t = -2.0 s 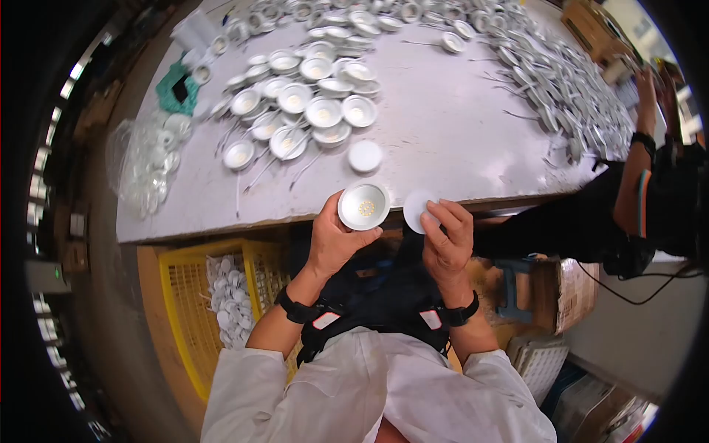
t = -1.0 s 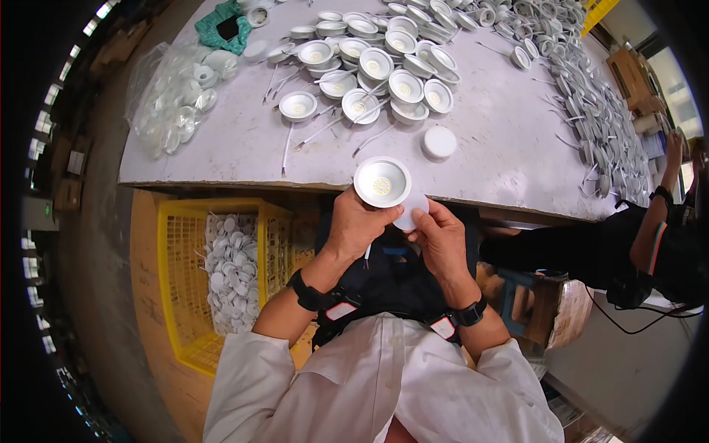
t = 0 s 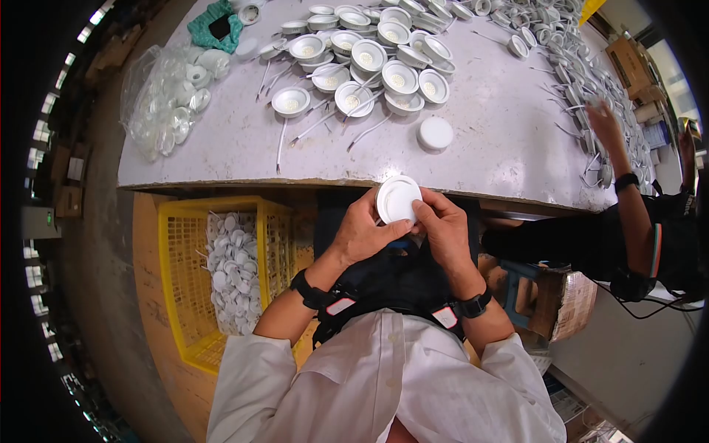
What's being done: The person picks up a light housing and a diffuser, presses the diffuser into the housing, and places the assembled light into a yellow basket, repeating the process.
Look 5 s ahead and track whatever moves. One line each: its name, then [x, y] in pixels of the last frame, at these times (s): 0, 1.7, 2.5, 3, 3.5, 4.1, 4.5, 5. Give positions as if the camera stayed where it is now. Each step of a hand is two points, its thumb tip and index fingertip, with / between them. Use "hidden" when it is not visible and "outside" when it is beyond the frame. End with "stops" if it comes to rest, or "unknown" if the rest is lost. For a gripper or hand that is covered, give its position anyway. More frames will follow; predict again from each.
white round light housing: [399, 200] [226, 267] [212, 280] hidden hidden hidden hidden hidden
white diffuser disc: [402, 204] [226, 267] [212, 280] hidden hidden hidden hidden hidden
white round light housing: hidden [547, 111] [538, 155] [377, 220] [378, 224] [416, 206] [435, 195] [453, 196]
white diffuser disc: [435, 132] [435, 132] [435, 132] [435, 132] [437, 132] [473, 161] [485, 182] [474, 207]
left hand: [409, 223]/[405, 192] [228, 267]/[225, 264] [221, 276]/[212, 274] [375, 242]/[376, 190] [385, 251]/[382, 205] [420, 237]/[419, 184] [442, 226]/[436, 172] [465, 225]/[452, 173]
right hand: [417, 202]/[413, 190] [543, 112]/[548, 109] [524, 157]/[552, 142] [383, 247]/[374, 192] [445, 134]/[460, 127] [486, 164]/[476, 155] [491, 193]/[483, 178] [479, 219]/[486, 205]

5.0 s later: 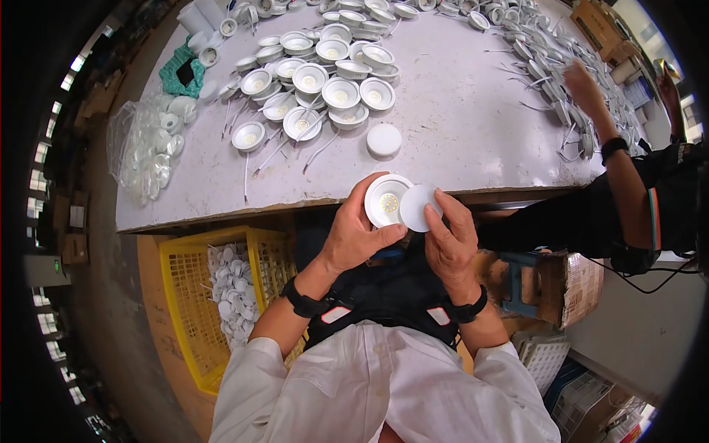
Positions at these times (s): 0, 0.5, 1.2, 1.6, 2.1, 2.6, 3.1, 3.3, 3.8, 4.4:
white round light housing: [390, 202] [386, 207] [384, 208] [367, 195] [343, 204] [344, 207] [347, 207] [344, 205] [282, 205] hidden
white diffuser disc: [420, 208] [395, 210] [386, 210] [428, 192] [407, 188] [351, 205] [348, 207] [345, 205] [284, 205] hidden
white round light housing: hidden hidden [481, 94] [481, 94] [481, 94] [481, 94] [481, 94] [481, 94] [480, 91] [485, 144]
left hand: [404, 228]/[389, 177] [394, 214]/[385, 185] [381, 217]/[384, 188] [374, 199]/[372, 175] [353, 213]/[347, 182] [348, 213]/[344, 184] [341, 207]/[343, 183] [339, 207]/[342, 183] [286, 202]/[277, 186] [216, 301]/[208, 300]
right hand: [429, 219]/[426, 204] [412, 223]/[405, 204] [407, 227]/[399, 208] [429, 205]/[425, 195] [422, 190]/[407, 180] [368, 229]/[356, 211] [361, 232]/[348, 215] [361, 229]/[343, 214] [462, 96]/[495, 81] [467, 143]/[502, 125]

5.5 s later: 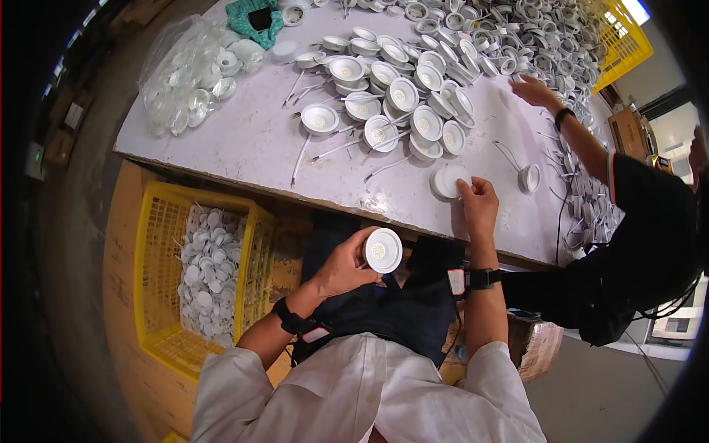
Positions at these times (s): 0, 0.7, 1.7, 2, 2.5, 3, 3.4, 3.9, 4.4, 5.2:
white round light housing: [382, 250] [397, 248] [407, 230] [411, 215] [420, 231] [415, 233] [297, 224] hidden hidden hidden
white diffuser disc: [452, 181] [474, 193] [461, 230] [463, 237] [417, 232] [411, 232] [294, 223] hidden hidden hidden
white round light housing: [530, 177] [530, 177] [530, 177] [530, 177] [530, 177] [530, 177] [530, 177] [539, 203] [405, 252] [397, 245]
white diffuser disc: hidden [453, 181] [453, 181] [453, 181] [453, 181] [453, 181] [453, 181] [453, 181] [453, 181] [461, 198]
left hand: [381, 275]/[383, 230] [402, 274]/[397, 228] [418, 263]/[403, 203] [420, 252]/[403, 187] [427, 245]/[417, 203] [417, 241]/[415, 207] [297, 220]/[297, 210] [195, 257]/[185, 253] [406, 281]/[404, 221] [407, 277]/[397, 220]
right hand: [461, 181]/[469, 181] [485, 197]/[485, 194] [470, 247]/[474, 230] [469, 251]/[481, 244] [431, 234]/[430, 218] [423, 231]/[423, 220] [511, 188]/[536, 182] [532, 199]/[552, 202] [408, 275]/[424, 222] [476, 205]/[469, 200]

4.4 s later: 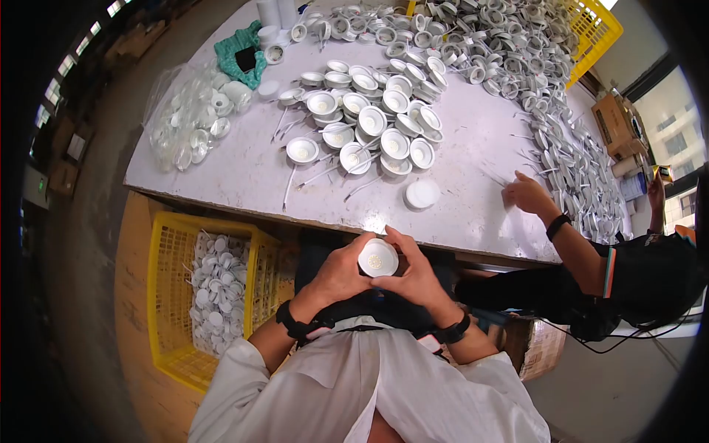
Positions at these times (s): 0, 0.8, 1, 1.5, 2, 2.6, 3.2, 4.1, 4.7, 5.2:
white round light housing: [378, 258] [371, 252] [371, 241] [352, 236] [365, 244] [370, 244] [369, 243] [205, 275] hidden hidden
white diffuser disc: [422, 192] [423, 207] [403, 222] [382, 245] [367, 244] [370, 244] [369, 243] [204, 275] hidden hidden
white round light housing: hidden [505, 183] [505, 183] [505, 183] [505, 183] [505, 183] [505, 183] [509, 181] [356, 261] [351, 261]
left hand: [379, 281]/[372, 231] [379, 278]/[367, 231] [378, 271]/[364, 223] [364, 262]/[347, 215] [369, 255]/[358, 223] [370, 246]/[365, 223] [370, 247]/[365, 223] [209, 280]/[197, 275] [355, 283]/[360, 238] [355, 285]/[356, 245]
right hand: [379, 276]/[390, 230] [436, 211]/[430, 208] [417, 228]/[408, 221] [397, 253]/[394, 244] [374, 245]/[374, 232] [378, 242]/[379, 235] [379, 241]/[378, 231] [496, 182]/[519, 177] [362, 286]/[352, 242] [422, 199]/[437, 191]

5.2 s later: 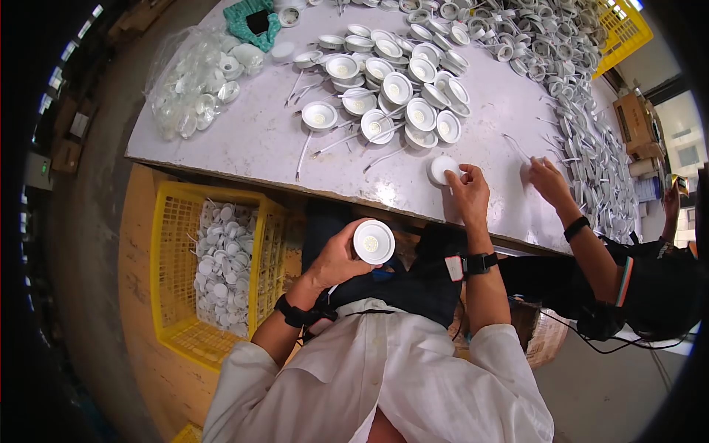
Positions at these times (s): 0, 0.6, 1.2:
white round light housing: [373, 241] [399, 238] [404, 228]
white diffuser disc: [445, 169] [449, 194] [433, 212]
left hand: [374, 265]/[377, 221] [394, 260]/[395, 216] [400, 249]/[399, 206]
right hand: [447, 176]/[462, 169] [457, 195]/[451, 193] [437, 225]/[430, 210]

